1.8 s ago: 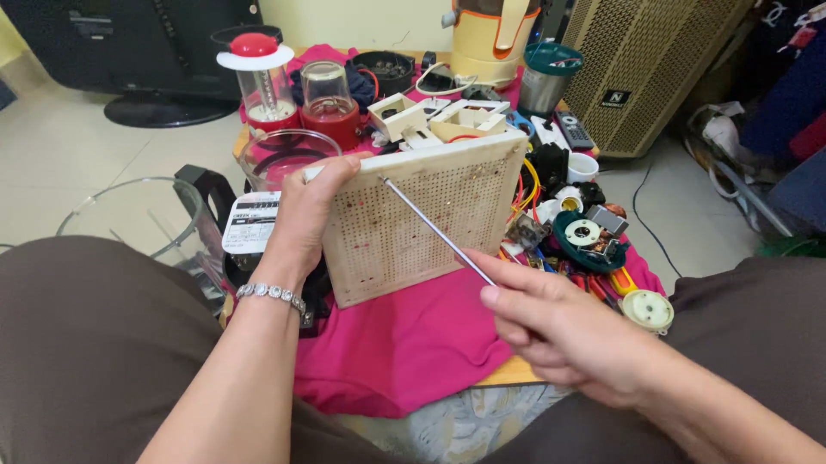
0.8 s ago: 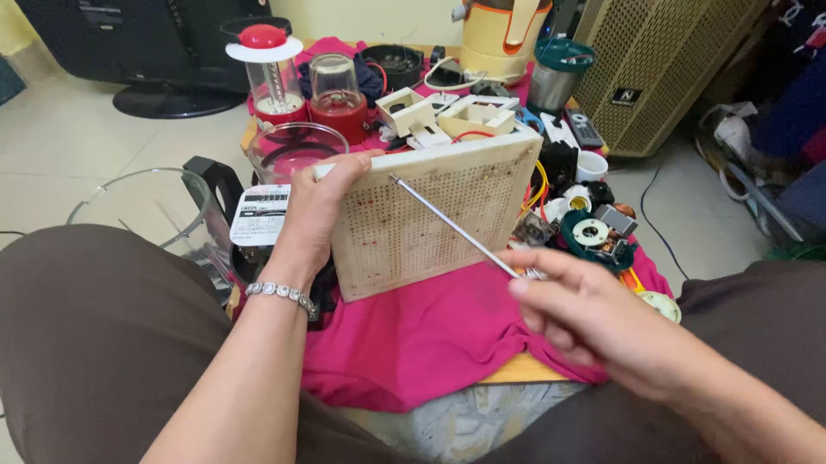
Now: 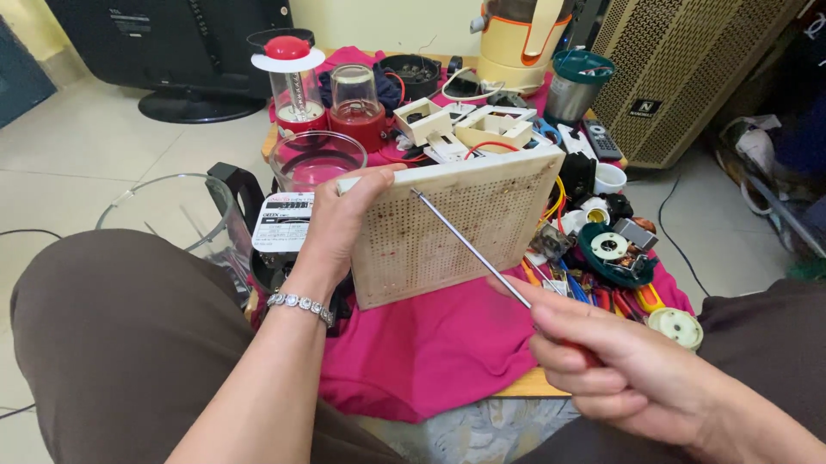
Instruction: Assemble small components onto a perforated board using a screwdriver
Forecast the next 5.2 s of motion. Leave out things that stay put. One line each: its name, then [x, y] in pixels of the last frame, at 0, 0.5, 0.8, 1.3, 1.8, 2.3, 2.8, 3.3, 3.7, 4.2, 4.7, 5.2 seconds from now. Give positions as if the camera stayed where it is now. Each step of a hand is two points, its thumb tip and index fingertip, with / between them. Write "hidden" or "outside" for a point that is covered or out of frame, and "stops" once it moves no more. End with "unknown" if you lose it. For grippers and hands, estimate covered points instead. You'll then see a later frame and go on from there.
long red-handled screwdriver: [524, 300] [530, 286] [530, 285] [528, 290] [524, 287] [524, 271] [525, 271] [523, 253] [526, 253] [526, 253] [524, 262] [519, 266]
left hand: [385, 177]/[402, 171] [385, 177]/[396, 185] [384, 175]/[397, 187] [383, 175]/[398, 191] [381, 174]/[393, 191] [380, 175]/[394, 190] [379, 172]/[390, 189] [410, 194]/[421, 174] [415, 196]/[417, 184] [414, 194]/[418, 184] [414, 195]/[418, 186] [415, 190]/[424, 182]
right hand: [543, 306]/[487, 283] [555, 287]/[505, 271] [554, 303]/[498, 271] [559, 291]/[524, 289] [560, 292]/[515, 300] [544, 313]/[523, 262] [542, 299]/[527, 264] [550, 293]/[542, 254] [554, 293]/[543, 266] [554, 296]/[542, 264] [541, 302]/[537, 267] [528, 302]/[530, 279]

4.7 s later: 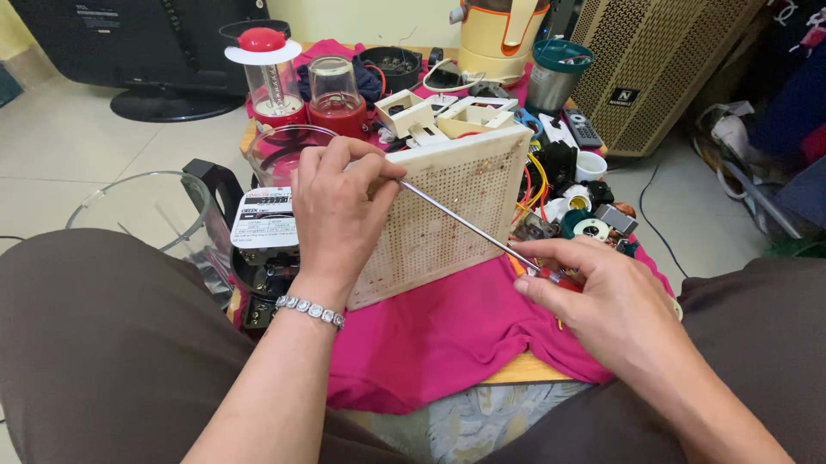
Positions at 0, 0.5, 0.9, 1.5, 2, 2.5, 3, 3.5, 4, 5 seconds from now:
white perforated board: [427, 217] [427, 215] [423, 217] [422, 216] [423, 216] [424, 217] [423, 217] [418, 219] [420, 221] [438, 287]
long red-handled screwdriver: [506, 249] [502, 253] [496, 250] [497, 244] [491, 238] [494, 246] [489, 215] [444, 195] [451, 193] [588, 247]
left hand: [393, 184]/[397, 175] [394, 179]/[403, 171] [395, 180]/[398, 178] [394, 181]/[401, 175] [397, 178]/[406, 173] [401, 182]/[395, 176] [404, 182]/[407, 174] [401, 197]/[394, 195] [405, 211]/[402, 172] [357, 192]/[356, 208]
right hand: [524, 288]/[519, 254] [511, 289]/[513, 265] [515, 272]/[508, 280] [509, 260]/[505, 263] [502, 250]/[491, 259] [498, 264]/[498, 258] [465, 215]/[461, 222] [404, 194]/[413, 194] [421, 200]/[422, 202] [564, 219]/[565, 225]

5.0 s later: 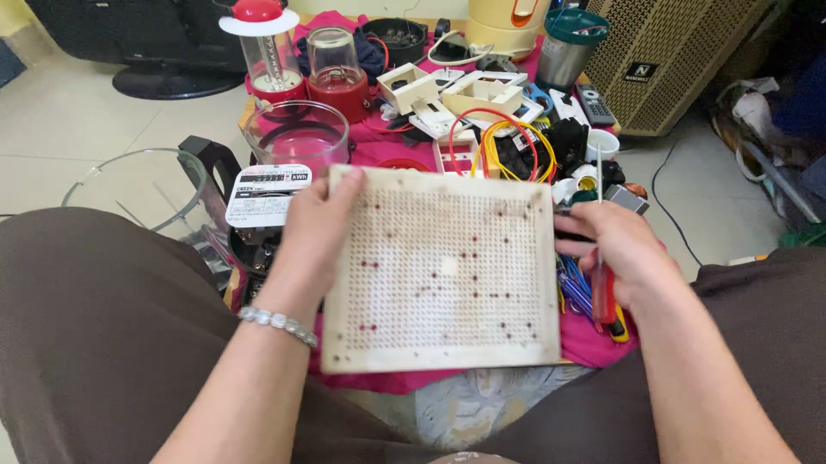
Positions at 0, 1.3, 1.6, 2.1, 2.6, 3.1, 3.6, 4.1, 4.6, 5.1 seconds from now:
white perforated board: [443, 271] [443, 288] [433, 284] [433, 283] [447, 293] [445, 295] [443, 293] [447, 293] stops
long red-handled screwdriver: [600, 232] [478, 194] [439, 176] [447, 186] [457, 173] [451, 175] [446, 181] [420, 160] [539, 212] [561, 264]
left hand: [360, 171]/[359, 189] [402, 244]/[346, 207] [399, 240]/[345, 205] [396, 240]/[345, 204] [410, 263]/[370, 228] [405, 262]/[374, 229] [406, 266]/[374, 230] [405, 266]/[375, 230] [402, 266]/[376, 230] [393, 264]/[370, 237]
right hand: [576, 202]/[577, 209] [456, 200]/[454, 205] [415, 183]/[419, 189] [423, 187]/[429, 191] [437, 178]/[442, 179] [433, 183]/[437, 187] [422, 184]/[429, 189] [400, 163]/[408, 165] [519, 224]/[529, 228] [528, 271]/[541, 260]

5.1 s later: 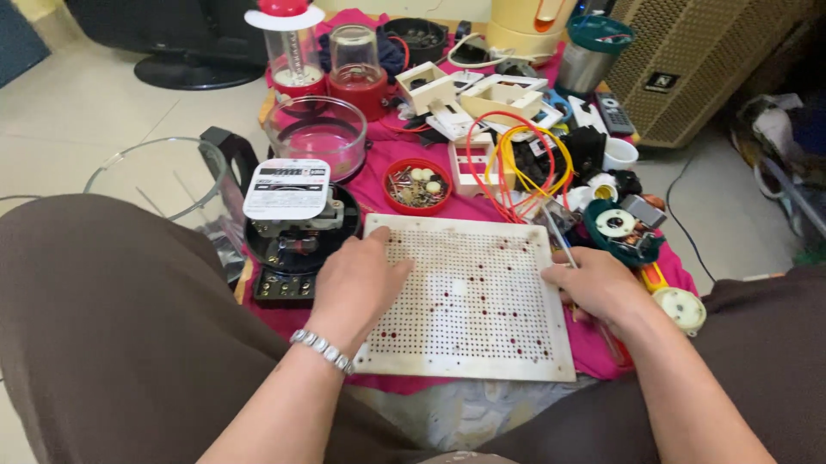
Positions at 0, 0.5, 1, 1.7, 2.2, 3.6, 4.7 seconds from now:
long red-handled screwdriver: [577, 271] [590, 261] [590, 269] [650, 216] [587, 169] [579, 276] [627, 280]
purple-handled screwdriver: hidden hidden hidden [614, 224] hidden [577, 202] [577, 202]
left hand: [407, 264]/[383, 235] [426, 266]/[404, 244] [461, 273]/[445, 230] [461, 274]/[440, 229] [459, 272]/[439, 228] [520, 375]/[560, 328] [517, 364]/[553, 324]
right hand: [542, 276]/[555, 265] [563, 264]/[561, 246] [564, 293]/[574, 287] [613, 232]/[622, 234] [571, 185]/[576, 182] [568, 306]/[567, 296] [597, 299]/[632, 314]

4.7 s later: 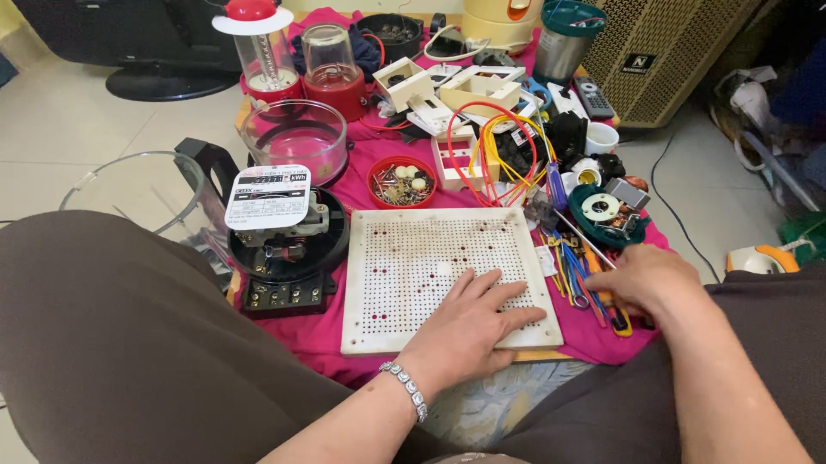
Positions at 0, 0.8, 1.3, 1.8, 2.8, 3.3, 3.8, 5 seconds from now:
long red-handled screwdriver: [610, 264] [606, 188] [579, 225] [558, 266] [553, 258] [541, 248] [545, 247] [537, 241]
small white plastic piece: [545, 260] [583, 178] hidden hidden hidden hidden hidden hidden
left hand: [507, 354]/[539, 312] [519, 343]/[544, 305] [457, 265]/[449, 227] [413, 255]/[387, 224] [416, 265]/[400, 239] [422, 266]/[407, 243] [447, 290]/[436, 252] [442, 281]/[423, 239]
right hand: [583, 285]/[618, 298] [588, 195]/[601, 194] [555, 226]/[560, 242] [510, 272]/[536, 255] [522, 268]/[539, 252] [544, 260]/[539, 244] [553, 251]/[549, 241] [524, 244]/[528, 233]

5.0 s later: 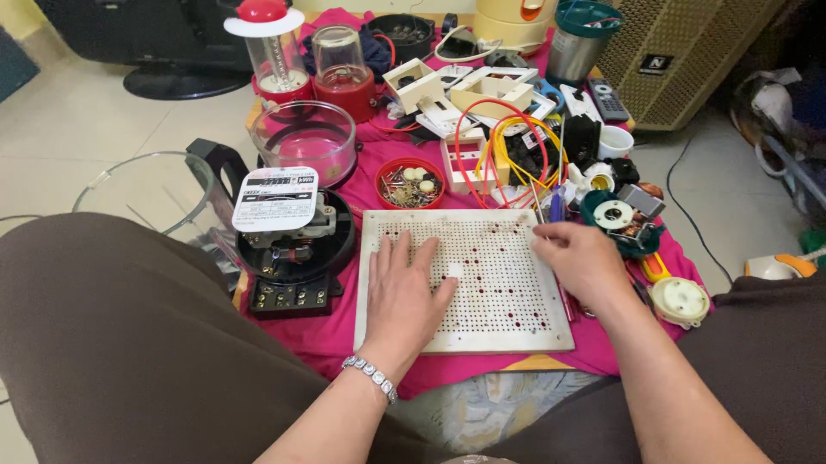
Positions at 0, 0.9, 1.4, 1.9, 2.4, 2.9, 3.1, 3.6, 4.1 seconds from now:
left hand: [451, 281]/[432, 239] [476, 256]/[480, 246] [489, 251]/[489, 241] [489, 258]/[491, 238] [480, 261]/[485, 241] [473, 255]/[479, 238] [470, 251]/[475, 234] [461, 262]/[472, 236] [468, 253]/[476, 232]
right hand: [534, 245]/[538, 235] [492, 226]/[474, 229] [499, 220]/[466, 232] [499, 204]/[458, 214] stops

